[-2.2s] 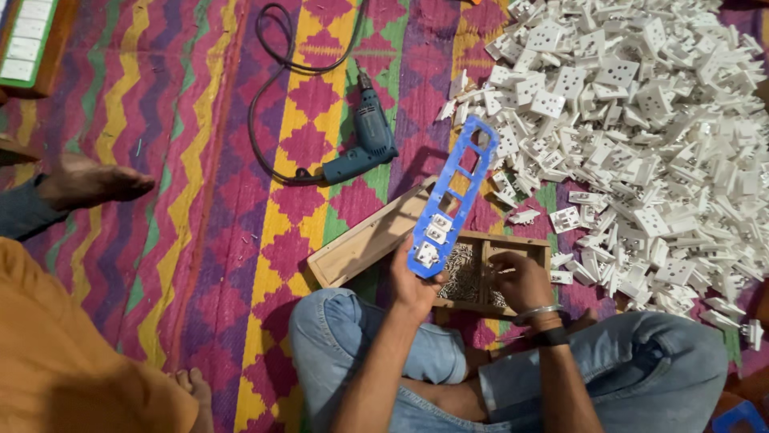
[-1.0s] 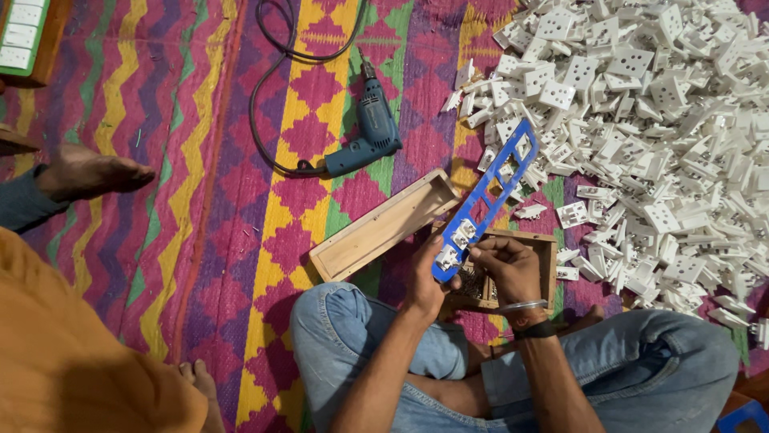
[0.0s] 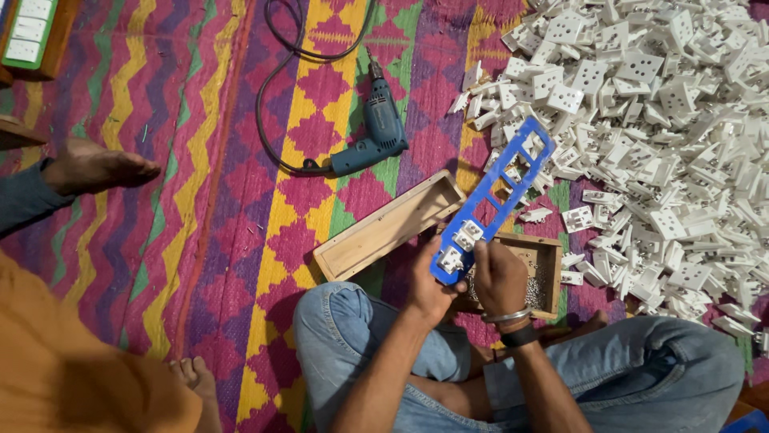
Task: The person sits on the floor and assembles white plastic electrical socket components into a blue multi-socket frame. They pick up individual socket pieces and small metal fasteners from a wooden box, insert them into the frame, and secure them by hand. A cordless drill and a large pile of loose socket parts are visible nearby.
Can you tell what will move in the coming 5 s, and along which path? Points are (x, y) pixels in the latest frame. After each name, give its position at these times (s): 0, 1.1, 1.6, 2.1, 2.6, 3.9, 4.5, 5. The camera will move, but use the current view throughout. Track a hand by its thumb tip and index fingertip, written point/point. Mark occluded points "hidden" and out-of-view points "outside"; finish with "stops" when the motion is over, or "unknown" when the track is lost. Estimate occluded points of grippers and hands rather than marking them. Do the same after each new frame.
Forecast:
blue multi-socket frame: (493, 200) (481, 202) (483, 207) (493, 215) (509, 228) (505, 216) (499, 213) (506, 216)
left hand: (435, 237)/(457, 239) (430, 234)/(451, 237) (436, 237)/(452, 227) (445, 246)/(461, 239) (457, 255)/(476, 238) (461, 256)/(474, 239) (459, 253)/(471, 237) (465, 258)/(476, 242)
right hand: (481, 245)/(485, 264) (504, 280)/(500, 274) (504, 285)/(499, 278) (498, 265)/(503, 259) (494, 247)/(492, 241) stops

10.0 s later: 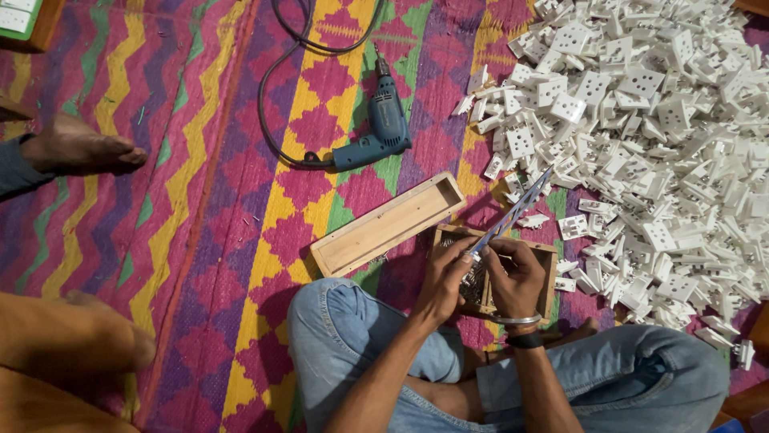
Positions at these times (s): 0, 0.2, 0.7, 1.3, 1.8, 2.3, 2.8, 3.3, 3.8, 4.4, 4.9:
right hand: (487, 250)/(491, 243) (489, 249)/(493, 244) (492, 248)/(495, 246) (505, 242)/(512, 246) (500, 246)/(511, 249) (507, 282)/(504, 281) (509, 285)/(503, 278) (488, 258)/(488, 255) (488, 256)/(491, 252) (483, 255)/(489, 252) (491, 249)/(495, 251)

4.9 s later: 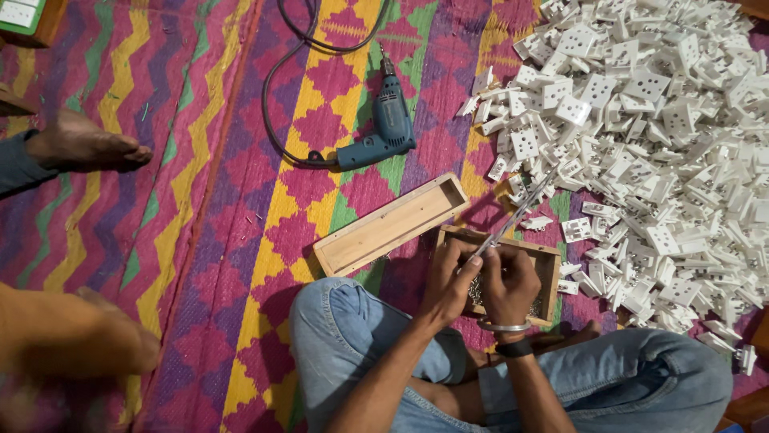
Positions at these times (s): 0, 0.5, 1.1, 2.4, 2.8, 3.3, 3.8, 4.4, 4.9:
blue multi-socket frame: (506, 225) (507, 229) (520, 221) (484, 216) (455, 181) (490, 218) (486, 219) (482, 222) (487, 226)
left hand: (476, 261)/(476, 253) (479, 260)/(475, 255) (485, 272)/(481, 255) (445, 254)/(419, 207) (430, 235)/(394, 193) (443, 245)/(441, 201) (451, 248)/(437, 201) (447, 250)/(439, 204) (449, 256)/(444, 208)
right hand: (492, 250)/(496, 252) (497, 249)/(507, 254) (519, 244)/(511, 246) (496, 244)/(484, 247) (525, 162)/(542, 165) (492, 235)/(496, 222) (475, 270)/(483, 271) (489, 261)/(486, 255) (485, 247)/(489, 240)

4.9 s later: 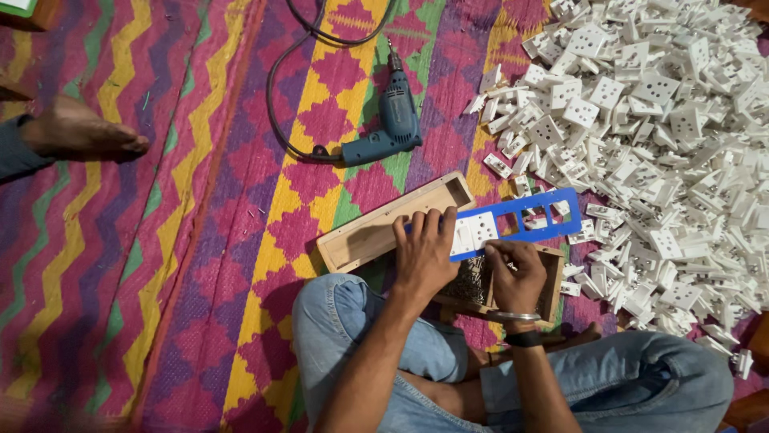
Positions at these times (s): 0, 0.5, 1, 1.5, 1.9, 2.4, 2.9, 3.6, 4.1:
blue multi-socket frame: (493, 226) (484, 218) (491, 233) (502, 252) (505, 250) (532, 241) (496, 207) (494, 216) (491, 230)
white five-pin socket: (482, 230) (473, 220) (482, 234) (494, 253) (498, 251) (507, 250) (494, 216) (491, 227) (494, 233)
left hand: (453, 255)/(450, 207) (447, 241)/(437, 203) (450, 259)/(451, 210) (457, 272)/(468, 226) (466, 269)/(470, 228) (480, 289)/(513, 258) (477, 248)/(480, 207) (468, 255)/(470, 217) (465, 262)/(471, 222)
right hand: (490, 247)/(493, 241) (464, 280)/(463, 276) (503, 254)/(503, 249) (504, 243)/(505, 240) (506, 238)/(522, 242) (547, 240)/(541, 240) (507, 280)/(510, 282) (513, 247)/(510, 244) (507, 248)/(503, 245)

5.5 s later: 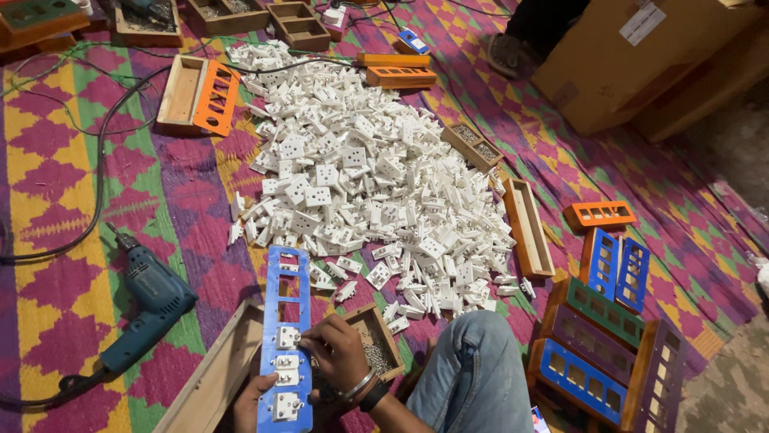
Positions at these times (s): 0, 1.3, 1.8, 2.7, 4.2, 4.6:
blue multi-socket frame: (287, 338) (276, 328) (277, 326) (277, 328) (312, 333) (312, 349)
left hand: (273, 378)/(297, 366) (268, 362)/(290, 336) (270, 359)/(290, 340) (277, 353)/(292, 332) (307, 371)/(300, 332) (304, 376)/(298, 340)
right hand: (303, 343)/(306, 338) (320, 335)/(304, 333) (337, 319)/(327, 317) (351, 356)/(345, 347) (318, 329)/(317, 325) (317, 341)/(316, 336)

